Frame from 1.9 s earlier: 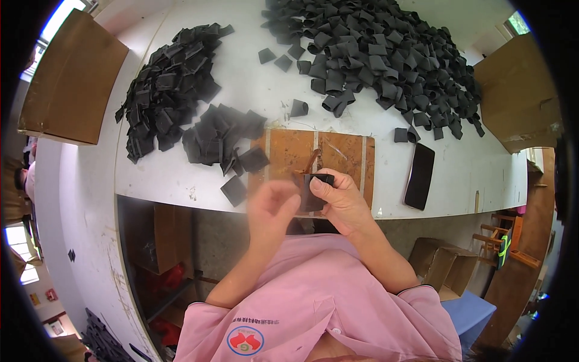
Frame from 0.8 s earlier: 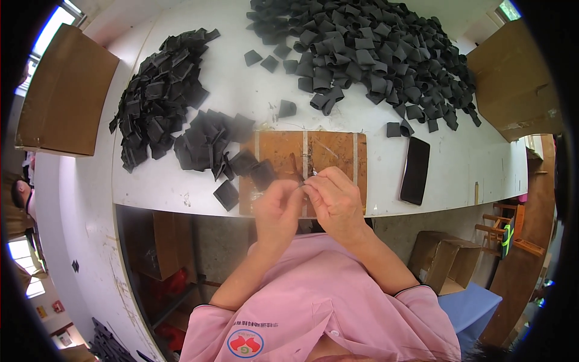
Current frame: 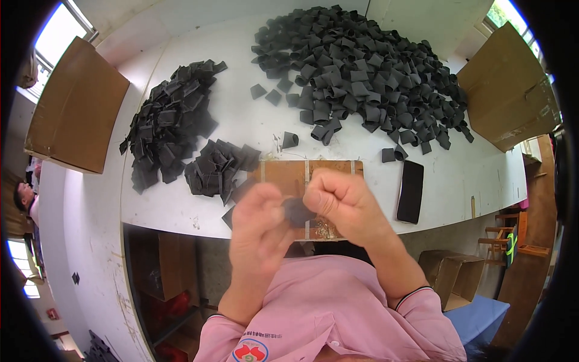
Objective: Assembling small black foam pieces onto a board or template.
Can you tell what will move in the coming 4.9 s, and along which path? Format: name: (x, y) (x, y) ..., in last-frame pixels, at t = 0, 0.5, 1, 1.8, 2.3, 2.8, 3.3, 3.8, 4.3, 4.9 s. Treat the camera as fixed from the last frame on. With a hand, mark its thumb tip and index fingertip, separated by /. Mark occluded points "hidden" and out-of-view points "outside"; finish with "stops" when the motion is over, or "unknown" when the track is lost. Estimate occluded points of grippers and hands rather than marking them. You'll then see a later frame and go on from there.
black fabric sleeve: (297, 212) (295, 192) (283, 189) (291, 187) (325, 160) (352, 138) stops
black fabric sleeve: hidden hidden hidden hidden (273, 200) (300, 212) (318, 231) (302, 211) (295, 206) (299, 186)
left hand: (271, 208)/(276, 196) (289, 183)/(283, 159) (257, 190)/(261, 186) (273, 182)/(275, 180) (266, 201)/(262, 198) (286, 213)/(288, 214) (304, 224)/(304, 222) (293, 212)/(291, 209) (282, 202)/(275, 190) (291, 180)/(298, 166)
right hand: (301, 194)/(312, 209) (305, 180)/(314, 163) (298, 194)/(303, 184) (300, 184)/(304, 178) (301, 221)/(306, 219) (305, 215)/(304, 214) (322, 215)/(320, 226) (309, 208)/(311, 203) (300, 205)/(304, 216) (305, 194)/(318, 172)

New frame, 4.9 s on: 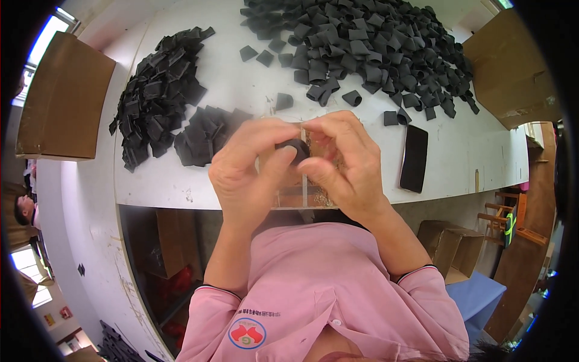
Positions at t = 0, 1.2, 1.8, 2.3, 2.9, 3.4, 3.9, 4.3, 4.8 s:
black fabric sleeve: (293, 151) (307, 150) (328, 128) (343, 113) stops
black fabric sleeve: (225, 190) (225, 190) (246, 192) (297, 196) (304, 190) (292, 185) (295, 194) (289, 187) (285, 184)
left hand: (283, 145)/(290, 129) (282, 155)/(274, 152) (237, 189)/(235, 188) (283, 197)/(285, 191) (291, 192)/(291, 190) (295, 189)/(294, 190) (287, 193)/(289, 192) (289, 191)/(289, 189) (287, 186)/(286, 184)
right hand: (299, 161)/(313, 135) (292, 156)/(300, 150) (274, 200)/(279, 191) (297, 179)/(296, 186) (305, 175)/(300, 178) (297, 193)/(301, 184) (303, 189)/(301, 188) (297, 197)/(297, 189) (293, 202)/(294, 186)

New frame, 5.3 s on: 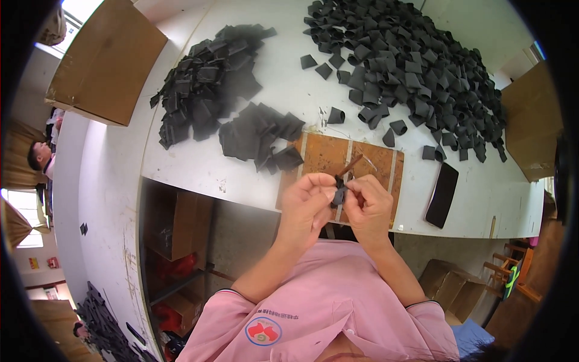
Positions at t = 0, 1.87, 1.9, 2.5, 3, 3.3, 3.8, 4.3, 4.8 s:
black fabric sleeve: (338, 192) (355, 157) (353, 154) (357, 156) (335, 154) (336, 157) (358, 140) hidden hidden
black fabric sleeve: (289, 158) hidden hidden hidden hidden hidden hidden (296, 157) (355, 209)
left hand: (331, 193)/(329, 183) (343, 154)/(342, 146) (344, 155)/(343, 147) (356, 160)/(355, 144) (311, 146)/(320, 145) (310, 151)/(320, 151) (305, 155)/(304, 151) (292, 169)/(292, 165) (328, 196)/(336, 189)
right hand: (345, 193)/(350, 189) (341, 169)/(357, 159) (340, 169)/(355, 160) (349, 163)/(357, 159) (344, 169)/(351, 156) (345, 166)/(353, 156) (371, 140)/(371, 150) (330, 198)/(330, 197) (361, 185)/(353, 189)

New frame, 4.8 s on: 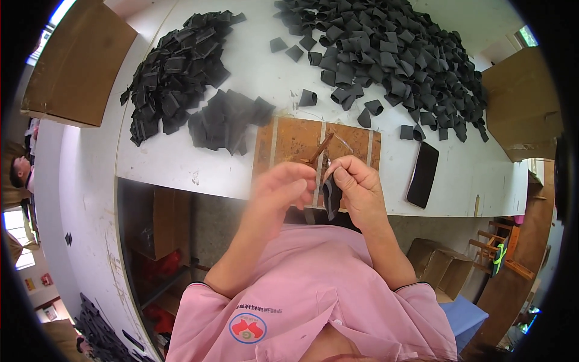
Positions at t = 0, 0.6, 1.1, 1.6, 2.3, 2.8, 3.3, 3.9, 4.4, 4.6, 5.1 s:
black fabric sleeve: (331, 195) (316, 168) (319, 176) (322, 163) (312, 146) (317, 135) (299, 140) (427, 25) hidden hidden hidden
black fabric sleeve: (261, 111) (261, 111) (261, 111) (261, 111) (261, 111) (261, 111) (261, 111) (261, 111) (267, 121) (272, 142) (300, 167)
left hand: (302, 183)/(310, 175) (308, 181)/(308, 174) (310, 184)/(310, 166) (294, 163)/(301, 140) (299, 147)/(297, 134) (311, 135)/(299, 103) (262, 133)/(276, 135) (267, 125)/(261, 111) (260, 128)/(258, 122) (262, 145)/(262, 141) (286, 173)/(281, 168)
right hand: (337, 169)/(328, 174) (317, 184)/(324, 173) (331, 177)/(330, 171) (337, 139)/(335, 154) (323, 128)/(325, 146) (322, 123)/(325, 125) (322, 151)/(330, 137) (426, 57)/(394, 58) (325, 175)/(321, 177) (305, 185)/(308, 180) (298, 179)/(313, 183)

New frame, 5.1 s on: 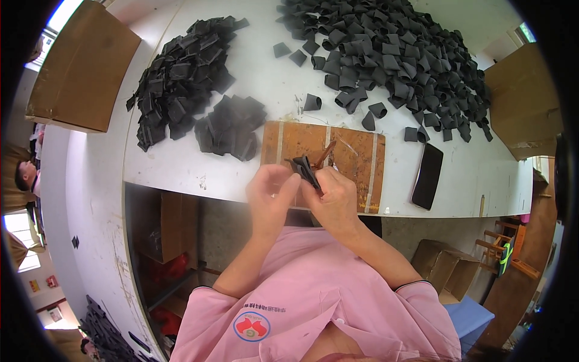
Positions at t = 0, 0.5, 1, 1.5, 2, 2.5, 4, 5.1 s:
black fabric sleeve: (306, 172) (302, 169) (300, 167) (317, 176) (321, 163) (325, 152) (311, 159) hidden
left hand: (292, 178)/(287, 174) (283, 175)/(282, 176) (295, 179)/(291, 176) (305, 175)/(304, 161) (304, 156)/(314, 134) (299, 142)/(299, 131) (280, 140)/(280, 144) (295, 168)/(292, 166)
right hand: (303, 183)/(318, 187) (310, 189)/(323, 188) (311, 184)/(311, 178) (334, 172)/(331, 182) (327, 144)/(326, 161) (306, 175)/(328, 141) (329, 163)/(332, 149) (329, 188)/(333, 184)

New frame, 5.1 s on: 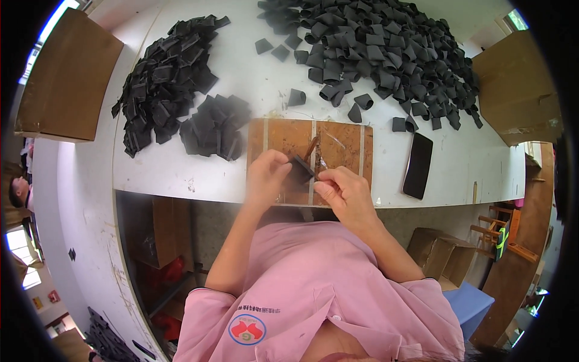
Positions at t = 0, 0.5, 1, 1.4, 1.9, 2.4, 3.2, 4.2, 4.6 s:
black fabric sleeve: (299, 170) (315, 175) (313, 179) (308, 178) (313, 180) (307, 148) (298, 152) (306, 143) (305, 141)
left hand: (283, 165)/(279, 163) (300, 176)/(298, 177) (310, 185)/(308, 181) (296, 172)/(290, 160) (286, 177)/(290, 162) (285, 141)/(288, 129) (274, 151)/(277, 151) (299, 148)/(297, 139) (300, 141)/(296, 134)
right hand: (317, 183)/(321, 179) (324, 188)/(333, 193) (313, 189)/(322, 184) (315, 173)/(319, 168) (322, 167)/(320, 179) (316, 131)/(315, 147) (313, 157)/(320, 152) (305, 155)/(311, 146) (308, 151)/(315, 149)

